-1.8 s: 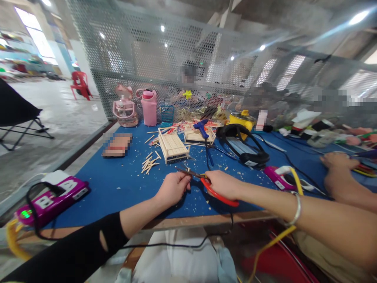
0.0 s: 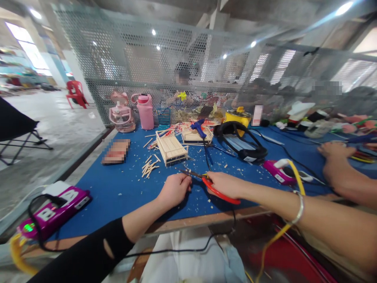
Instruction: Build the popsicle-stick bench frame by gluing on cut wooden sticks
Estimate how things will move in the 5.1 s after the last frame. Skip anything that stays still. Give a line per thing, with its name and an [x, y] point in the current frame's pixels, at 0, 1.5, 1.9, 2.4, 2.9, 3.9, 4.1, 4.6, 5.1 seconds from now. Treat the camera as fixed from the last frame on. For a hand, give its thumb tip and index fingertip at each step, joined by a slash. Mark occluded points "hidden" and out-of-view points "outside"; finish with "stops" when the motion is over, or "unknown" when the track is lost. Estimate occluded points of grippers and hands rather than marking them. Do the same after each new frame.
red and yellow handled scissors: [207, 181] [205, 184] [206, 182] [238, 176] [243, 176] [260, 180] [268, 182] [260, 182] [263, 184]
small cut wooden stick piece: hidden hidden hidden hidden hidden hidden [218, 169] [204, 149] [193, 160]
left hand: [190, 176]/[191, 188] [190, 177]/[191, 187] [192, 176]/[192, 188] [188, 181]/[181, 177] [190, 178]/[188, 179] [229, 165]/[224, 166] [217, 168]/[214, 172] [201, 155]/[202, 157] [203, 153]/[203, 156]
right hand: [209, 187]/[208, 186] [211, 195]/[216, 199] [214, 194]/[219, 199] [231, 178]/[236, 181] [238, 179]/[242, 179] [248, 177]/[253, 179] [255, 183]/[256, 181] [248, 184]/[249, 182] [250, 184]/[252, 183]

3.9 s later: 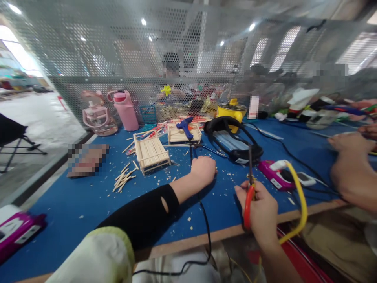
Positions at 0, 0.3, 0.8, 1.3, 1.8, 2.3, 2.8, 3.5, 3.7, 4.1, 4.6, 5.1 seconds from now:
red and yellow handled scissors: [251, 189] [259, 192] [251, 191] [254, 194] [225, 178] [222, 175] stops
small cut wooden stick piece: hidden [201, 177] [188, 152] [173, 166] [155, 184] [149, 173] [143, 167] [144, 165] stops
left hand: [217, 169]/[212, 170] [199, 177]/[197, 180] [183, 160]/[186, 161] [187, 157]/[188, 159] [151, 183]/[153, 187] [155, 175]/[146, 177] [145, 171]/[145, 166] [143, 167]/[147, 167] stops
right hand: [237, 186]/[242, 187] [244, 193]/[246, 190] [237, 193]/[239, 190] [239, 193]/[242, 191] [226, 182]/[231, 182] [151, 174]/[150, 175] [146, 168]/[142, 169] [143, 167]/[143, 166] [144, 165]/[145, 167] stops

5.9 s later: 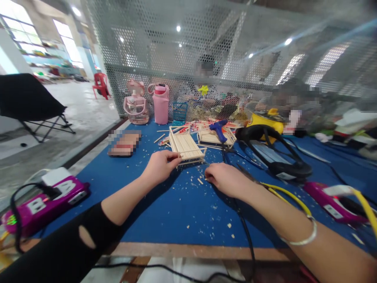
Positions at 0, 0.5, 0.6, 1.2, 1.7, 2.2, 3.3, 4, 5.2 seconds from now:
right hand: [209, 177]/[208, 181] [188, 158]/[185, 158] [187, 157]/[185, 157] [185, 155]/[182, 155] [185, 155]/[182, 155] [185, 155]/[182, 154] [184, 155]/[180, 154] [192, 151]/[189, 150] [209, 160]/[206, 160]

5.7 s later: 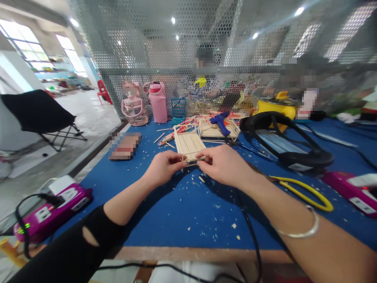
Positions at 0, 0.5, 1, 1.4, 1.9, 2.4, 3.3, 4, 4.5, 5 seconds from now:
left hand: [187, 164]/[186, 162] [180, 167]/[186, 154] [179, 160]/[182, 157] [187, 165]/[187, 162] [189, 162]/[188, 171] [183, 165]/[181, 155] [184, 165]/[187, 162] [186, 161]/[188, 164] stops
right hand: [201, 164]/[197, 164] [191, 163]/[189, 165] [200, 164]/[199, 168] [202, 167]/[200, 170] [193, 166]/[187, 165] [190, 160]/[194, 163] [188, 158]/[192, 162] [189, 157]/[192, 160] [193, 176]/[193, 178] [200, 174]/[193, 174]

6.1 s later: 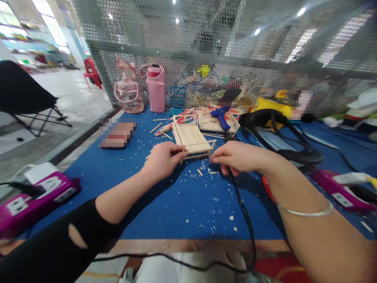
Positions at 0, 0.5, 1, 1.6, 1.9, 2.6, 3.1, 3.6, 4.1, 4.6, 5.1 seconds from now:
thin wooden stick piece: hidden hidden hidden hidden [198, 126] [188, 144] stops
right hand: [213, 163]/[213, 169] [197, 165]/[200, 170] [199, 145]/[197, 149] [200, 176]/[200, 184] [200, 128]/[199, 130] [192, 142]/[188, 143] [191, 147]/[186, 145] [189, 149]/[190, 147] [191, 150]/[190, 142] [192, 149]/[192, 139] [192, 150]/[191, 139]

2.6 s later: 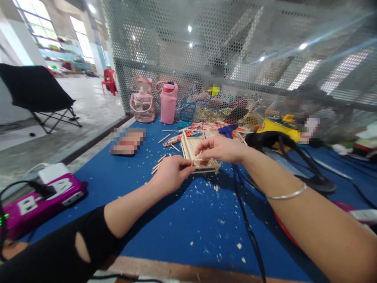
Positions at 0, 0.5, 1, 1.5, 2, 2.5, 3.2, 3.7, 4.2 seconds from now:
thin wooden stick piece: [197, 160] [197, 160] [198, 161] [199, 161] [200, 161] [199, 161] [200, 160] [200, 160] [216, 149]
left hand: [194, 167]/[196, 171] [193, 167]/[195, 170] [194, 167]/[198, 166] [196, 167]/[194, 164] [197, 167]/[194, 165] stops
right hand: [201, 158]/[196, 158] [199, 163]/[194, 160] [197, 164]/[198, 162] [199, 165]/[198, 157] [200, 165]/[201, 155] [200, 165]/[199, 154] [199, 165]/[198, 155] [204, 166]/[193, 150] [216, 153]/[218, 161]

